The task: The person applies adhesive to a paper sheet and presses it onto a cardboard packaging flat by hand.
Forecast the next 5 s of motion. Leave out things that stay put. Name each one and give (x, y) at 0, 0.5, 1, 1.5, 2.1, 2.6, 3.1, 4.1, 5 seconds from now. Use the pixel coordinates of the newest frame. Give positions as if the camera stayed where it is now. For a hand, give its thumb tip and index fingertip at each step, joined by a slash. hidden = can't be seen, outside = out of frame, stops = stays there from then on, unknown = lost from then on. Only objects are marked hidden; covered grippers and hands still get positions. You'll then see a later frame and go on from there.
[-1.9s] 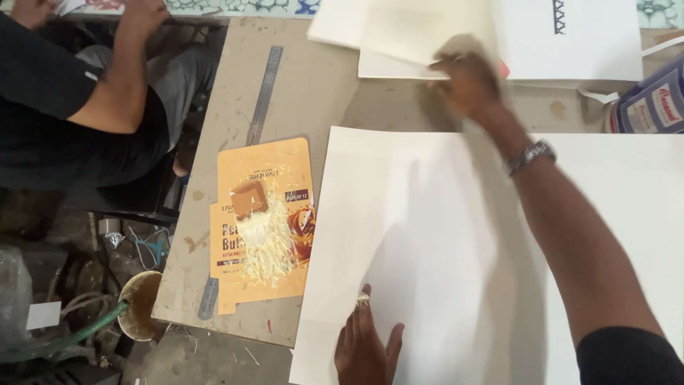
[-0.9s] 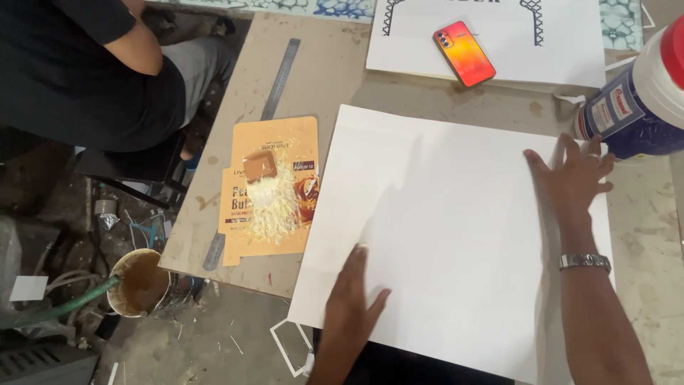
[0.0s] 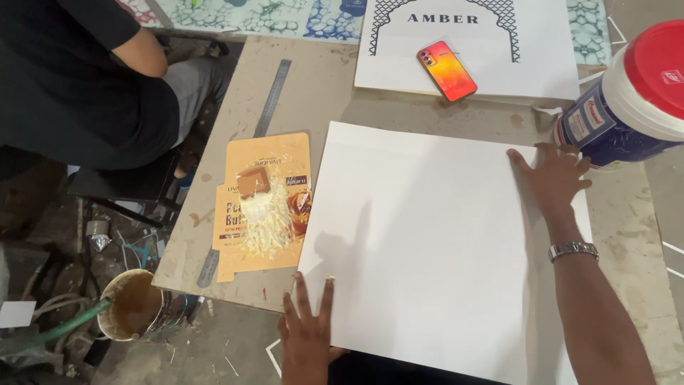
white paper sheet: (449, 248) (450, 249) (458, 238) (452, 221) (448, 222) (445, 223) (451, 221) (461, 224) (463, 225)
left hand: (347, 353)/(330, 272) (356, 342)/(326, 269) (351, 340)/(321, 270) (268, 233)/(250, 214) (282, 213)/(270, 198) (277, 241)/(270, 233) (284, 190)/(295, 171) (342, 130)/(345, 127) (338, 136)/(345, 130)
right hand: (510, 156)/(542, 144) (507, 152)/(538, 141) (396, 174)/(403, 164) (392, 173)/(399, 161) (395, 175)/(402, 163) (398, 178)/(403, 164) (388, 176)/(400, 156) stops

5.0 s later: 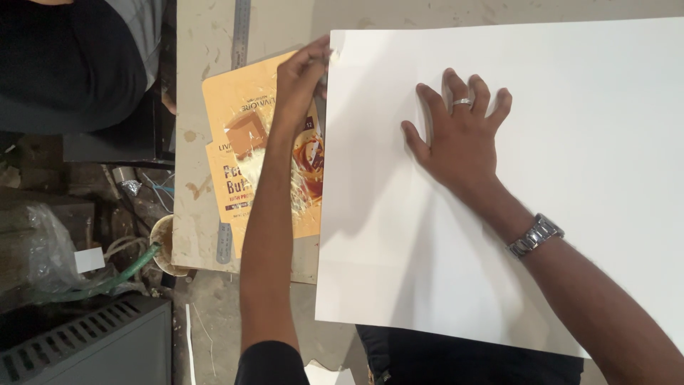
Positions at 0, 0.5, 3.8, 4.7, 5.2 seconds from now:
white paper sheet: (518, 182) (497, 171) hidden (506, 152) (511, 158)
left hand: (323, 63)/(332, 50) (315, 153)/(326, 145) (297, 292)/(301, 276) (332, 44)/(344, 31) (330, 56)/(342, 46)

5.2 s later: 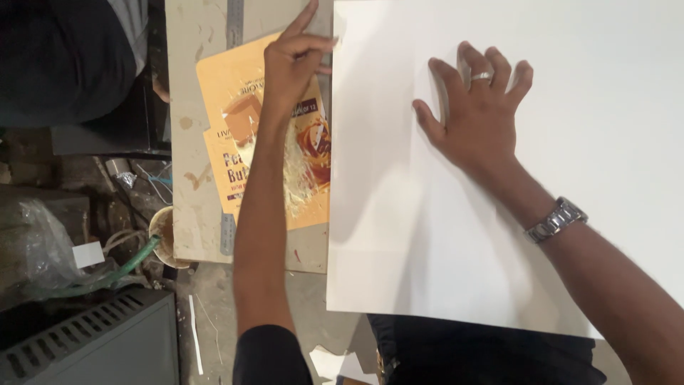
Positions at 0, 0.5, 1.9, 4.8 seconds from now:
white paper sheet: (518, 160) (500, 157) (512, 190) outside
white paper sheet: hidden hidden (464, 353) (490, 179)
left hand: (321, 51)/(334, 40) (331, 225)/(332, 207) (417, 342)/(424, 330) (414, 259)/(390, 244)
right hand: (419, 108)/(441, 70) (421, 108)/(440, 71) (488, 299)/(469, 262) (413, 62)/(422, 33)

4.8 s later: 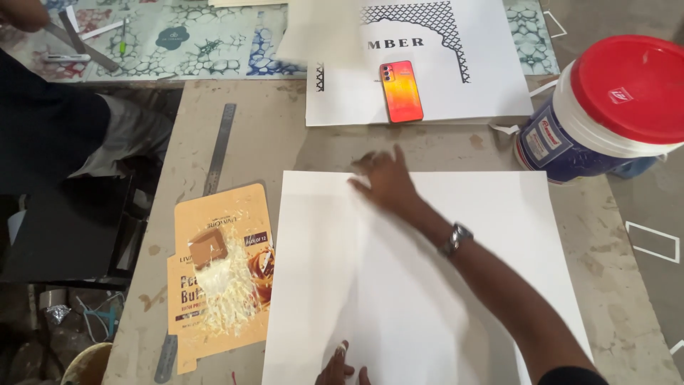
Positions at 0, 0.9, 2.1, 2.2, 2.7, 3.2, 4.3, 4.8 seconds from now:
left hand: (363, 368)/(339, 347) (358, 344)/(335, 321) (359, 348)/(341, 325) (360, 348)/(343, 326) (362, 348)/(347, 327) (359, 345)/(345, 324) outside/(296, 334) outside/(284, 338)
right hand: (354, 184)/(360, 170) (361, 230)/(363, 212) (361, 231)/(362, 214) (361, 231)/(362, 215) (361, 228)/(362, 211) (361, 229)/(362, 211) (364, 233)/(369, 205) (484, 175)/(506, 155)

